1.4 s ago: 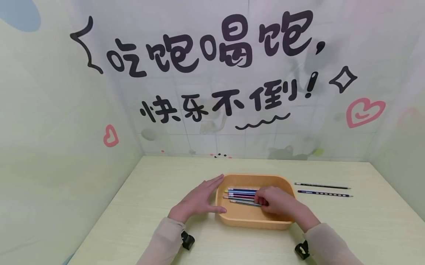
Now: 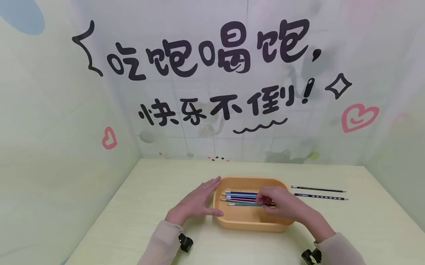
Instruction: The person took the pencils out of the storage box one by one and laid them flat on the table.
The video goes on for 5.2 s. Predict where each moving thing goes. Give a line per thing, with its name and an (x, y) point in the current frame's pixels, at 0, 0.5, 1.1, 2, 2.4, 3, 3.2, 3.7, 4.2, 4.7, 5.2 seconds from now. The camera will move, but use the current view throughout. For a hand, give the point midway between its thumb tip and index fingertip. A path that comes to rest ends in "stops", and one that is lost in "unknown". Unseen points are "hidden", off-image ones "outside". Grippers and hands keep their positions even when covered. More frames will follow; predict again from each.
green pencil with eraser: (256, 205) (270, 206) (297, 206) (326, 206) stops
right hand: (255, 205) (269, 207) (294, 207) (325, 207) (323, 207) (322, 206) (322, 204) (319, 203) (311, 196) (298, 193) (283, 192)

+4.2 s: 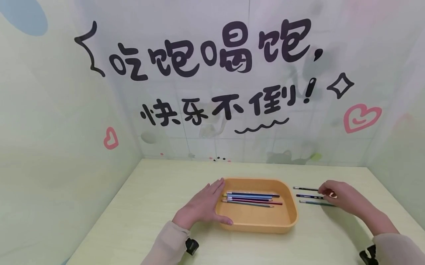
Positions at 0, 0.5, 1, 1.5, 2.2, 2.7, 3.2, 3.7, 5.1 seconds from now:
green pencil with eraser: (248, 204) (248, 204) (248, 204) (248, 204) (248, 204) (248, 204) (248, 206) (250, 206) (287, 203)
right hand: (314, 196) (300, 193) (285, 191) (267, 193) (252, 199) (248, 204) (251, 208) (252, 206) (291, 204)

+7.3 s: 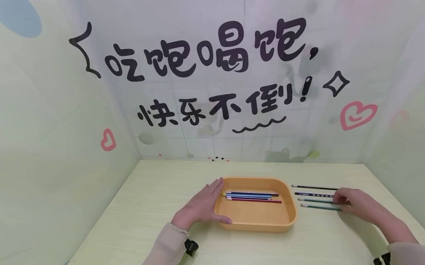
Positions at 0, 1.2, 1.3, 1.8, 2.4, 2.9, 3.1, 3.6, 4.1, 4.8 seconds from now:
red pencil with eraser: (254, 200) (254, 200) (254, 200) (254, 200) (253, 201) (254, 204) (254, 206) (254, 204) (255, 199) (286, 199)
right hand: (330, 205) (283, 189) (280, 189) (260, 195) (250, 201) (253, 204) (253, 205) (252, 205) (256, 202) (288, 202)

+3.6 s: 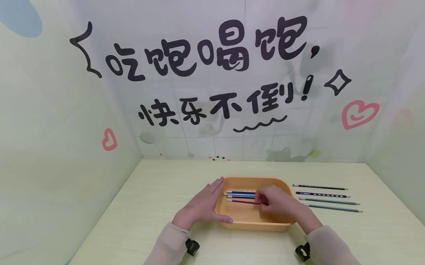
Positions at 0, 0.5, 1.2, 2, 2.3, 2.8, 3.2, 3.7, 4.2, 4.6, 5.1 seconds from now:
red pencil with eraser: (255, 203) (256, 198) (288, 199) (333, 211) (339, 214) stops
right hand: (253, 204) (257, 201) (289, 201) (336, 215) (340, 217) (337, 216) (330, 208) (305, 193) (279, 188) (262, 190) (246, 196)

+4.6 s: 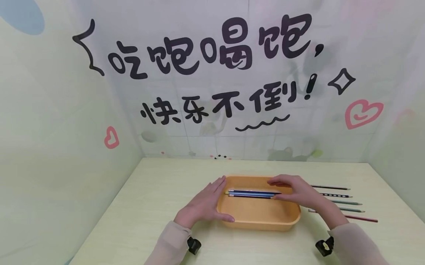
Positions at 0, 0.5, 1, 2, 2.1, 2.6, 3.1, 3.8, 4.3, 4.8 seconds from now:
shorter dark navy pencil: (252, 197) (252, 197) (252, 197) (252, 203) (252, 203) (255, 201) (264, 202) (294, 206) (316, 210) (334, 214)
right hand: (264, 190) (248, 195) (244, 200) (246, 203) (247, 203) (248, 202) (258, 202) (288, 207) (311, 211) (330, 215)

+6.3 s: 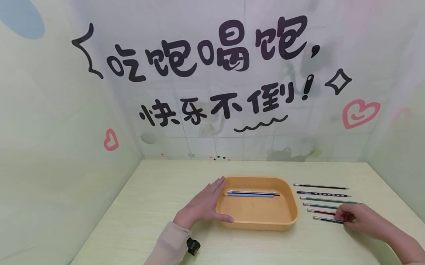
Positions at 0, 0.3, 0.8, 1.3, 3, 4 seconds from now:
right hand: (334, 222) (335, 221) (332, 220) (326, 214) (280, 192) (254, 194)

